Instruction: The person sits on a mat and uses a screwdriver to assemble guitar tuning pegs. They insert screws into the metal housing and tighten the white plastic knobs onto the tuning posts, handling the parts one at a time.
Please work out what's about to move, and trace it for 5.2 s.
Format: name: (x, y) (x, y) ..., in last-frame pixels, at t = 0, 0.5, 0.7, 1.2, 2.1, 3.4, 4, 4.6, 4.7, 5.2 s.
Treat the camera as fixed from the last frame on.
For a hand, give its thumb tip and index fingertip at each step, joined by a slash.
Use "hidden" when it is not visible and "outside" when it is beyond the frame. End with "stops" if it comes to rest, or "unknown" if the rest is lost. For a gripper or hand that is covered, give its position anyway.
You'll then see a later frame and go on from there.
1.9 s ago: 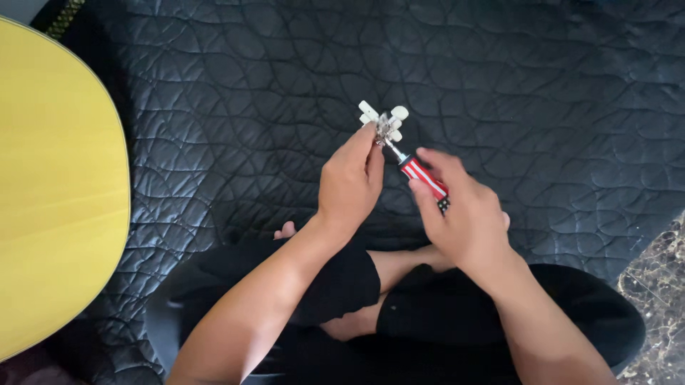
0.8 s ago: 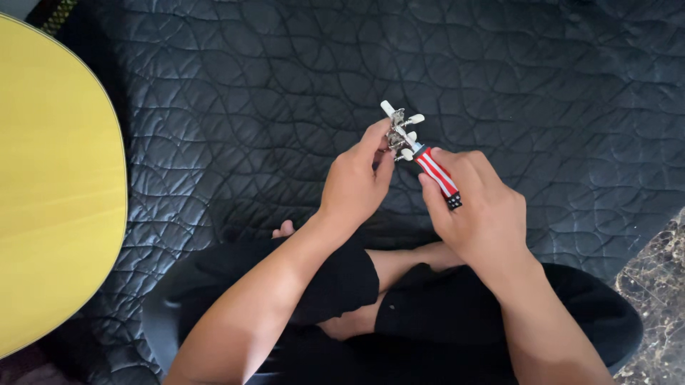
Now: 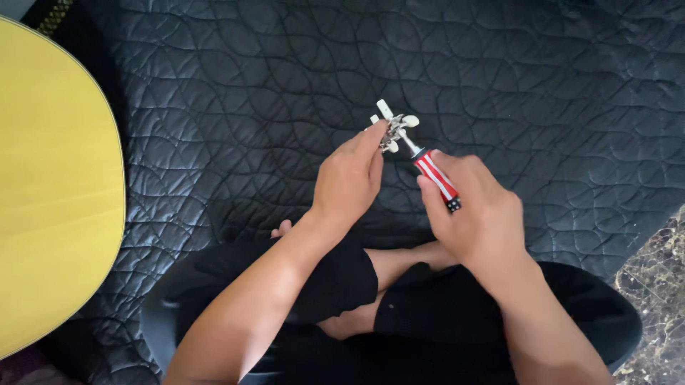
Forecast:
metal guitar tuner strip with white knobs: (392, 128) (391, 124) (396, 133) (398, 144) (398, 144) (409, 159) (399, 146) (373, 130) (371, 128) (373, 122)
American flag pattern screwdriver: (433, 174) (428, 170) (456, 162) (454, 163) (459, 163) (462, 168) (453, 167) (448, 169) (448, 169) (438, 169)
left hand: (380, 151)/(386, 122) (378, 146)/(386, 118) (399, 155)/(396, 124) (403, 169)/(410, 126) (420, 170)/(417, 127) (429, 185)/(432, 150) (418, 168)/(416, 128) (386, 149)/(385, 111) (386, 149)/(384, 108) (387, 131)/(378, 118)
right hand: (423, 180)/(428, 159) (423, 172)/(420, 156) (432, 171)/(452, 145) (421, 167)/(443, 150) (425, 169)/(451, 148) (433, 167)/(459, 149) (427, 169)/(449, 152) (425, 171)/(449, 154) (425, 172)/(450, 155) (416, 173)/(434, 153)

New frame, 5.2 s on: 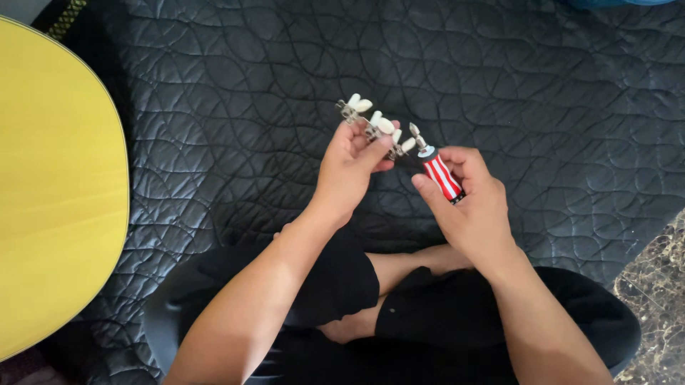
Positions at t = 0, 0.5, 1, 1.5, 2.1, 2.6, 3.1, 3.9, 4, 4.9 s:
metal guitar tuner strip with white knobs: (376, 128) (351, 120) (351, 118) (357, 121) (362, 114) (357, 115) (357, 115) (352, 121) (348, 117) (344, 115)
American flag pattern screwdriver: (440, 175) (433, 176) (417, 185) (417, 185) (417, 180) (419, 177) (413, 181) (407, 187) (408, 184) (413, 179)
left hand: (390, 138)/(381, 125) (366, 121)/(355, 117) (366, 122)/(352, 124) (373, 130)/(359, 128) (371, 130)/(357, 123) (371, 129)/(359, 122) (372, 128)/(361, 125) (364, 134)/(377, 127) (363, 131)/(377, 121) (360, 120)/(368, 105)
right hand: (419, 179)/(436, 159) (422, 182)/(430, 154) (406, 190)/(407, 165) (404, 189)/(406, 162) (420, 193)/(411, 157) (417, 191)/(416, 153) (409, 197)/(412, 157) (402, 202)/(404, 164) (405, 197)/(406, 159) (414, 194)/(411, 159)

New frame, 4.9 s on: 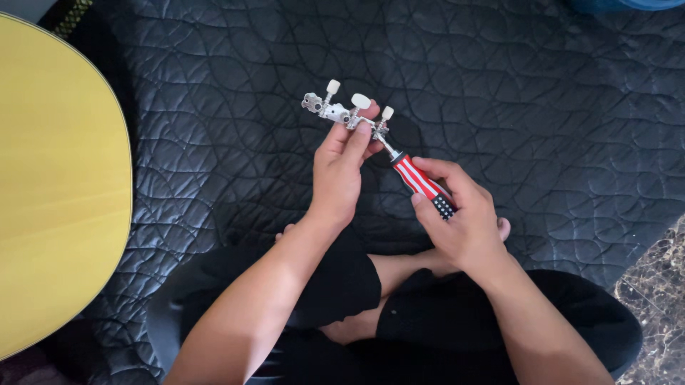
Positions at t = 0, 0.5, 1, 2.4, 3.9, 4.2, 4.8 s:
metal guitar tuner strip with white knobs: (349, 117) (358, 124) (356, 124) (357, 134) (345, 141) (344, 137) (356, 134)
American flag pattern screwdriver: (417, 181) (419, 179) (420, 172) (414, 185) (414, 182) (401, 183) (416, 177)
left hand: (365, 122)/(373, 107) (373, 128)/(379, 111) (372, 120)/(385, 118) (373, 133)/(379, 117) (366, 134)/(374, 117) (359, 132)/(365, 113) (367, 131)/(378, 126)
right hand: (418, 196)/(415, 160) (420, 192)/(416, 160) (428, 192)/(419, 154) (406, 204)/(404, 163) (406, 194)/(410, 159) (398, 194)/(392, 168) (421, 188)/(413, 160)

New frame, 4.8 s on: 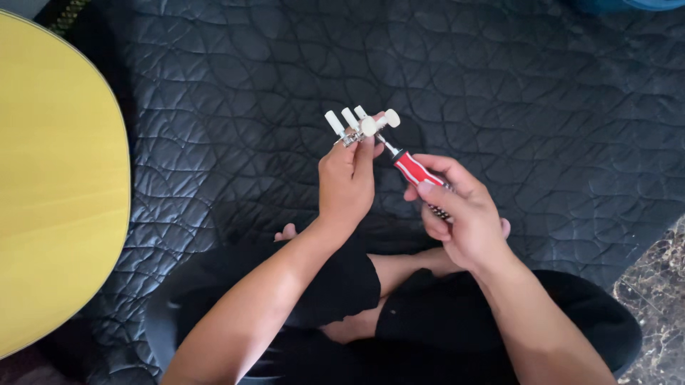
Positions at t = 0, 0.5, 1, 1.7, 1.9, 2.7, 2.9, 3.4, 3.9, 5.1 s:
metal guitar tuner strip with white knobs: (359, 132) (357, 131) (358, 127) (372, 136) (375, 143) (381, 154) (381, 155) (378, 155) (376, 152) (374, 149)
American flag pattern screwdriver: (418, 175) (412, 180) (414, 183) (443, 178) (445, 159) (438, 157) (434, 155) (438, 157) (432, 161) (440, 149)
left hand: (370, 129)/(381, 124) (370, 130)/(379, 131) (371, 135)/(382, 124) (384, 147)/(395, 133) (388, 153)/(398, 142) (394, 166)/(406, 159) (392, 168)/(404, 161) (391, 166)/(402, 159) (389, 164)/(400, 157) (388, 162)/(399, 154)
right hand: (424, 186)/(416, 158) (403, 193)/(404, 154) (410, 194)/(405, 170) (439, 193)/(466, 153) (449, 174)/(473, 149) (451, 158)/(465, 141) (447, 165)/(461, 141) (456, 161)/(465, 140) (438, 166)/(456, 161) (457, 160)/(472, 137)

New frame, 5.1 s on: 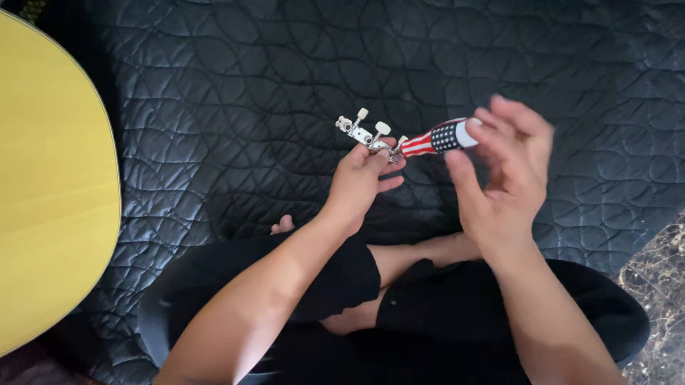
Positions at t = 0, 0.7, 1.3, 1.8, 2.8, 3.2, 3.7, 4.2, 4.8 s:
American flag pattern screwdriver: (437, 140) (443, 146) (444, 149) (443, 156) (421, 124) stops
right hand: (454, 153)/(471, 127) (447, 150)/(471, 132) (452, 155)/(483, 101) (450, 163)/(459, 131) (409, 153)/(399, 144) (410, 158)/(405, 152) (411, 164)/(406, 154) (408, 161)/(405, 157) (399, 167)/(401, 152)

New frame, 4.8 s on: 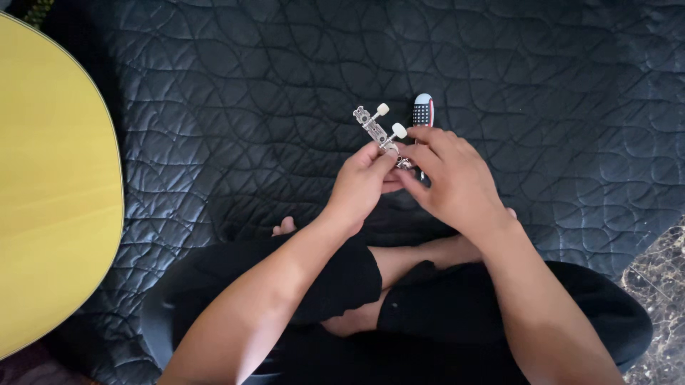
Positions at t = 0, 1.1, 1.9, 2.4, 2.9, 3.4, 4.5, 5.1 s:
left hand: (394, 150)/(407, 147) (385, 145)/(400, 146) (395, 151)/(408, 149) (396, 145)/(406, 148) (388, 146)/(394, 161) (390, 144)/(395, 167) (383, 153)/(397, 161) (366, 147)/(391, 164)
right hand: (401, 168)/(403, 153) (409, 166)/(403, 136) (403, 167)/(408, 165) (410, 155)/(403, 147) (402, 162)/(392, 156) (403, 166)/(392, 161) (384, 185)/(385, 178) (385, 173)/(384, 172)

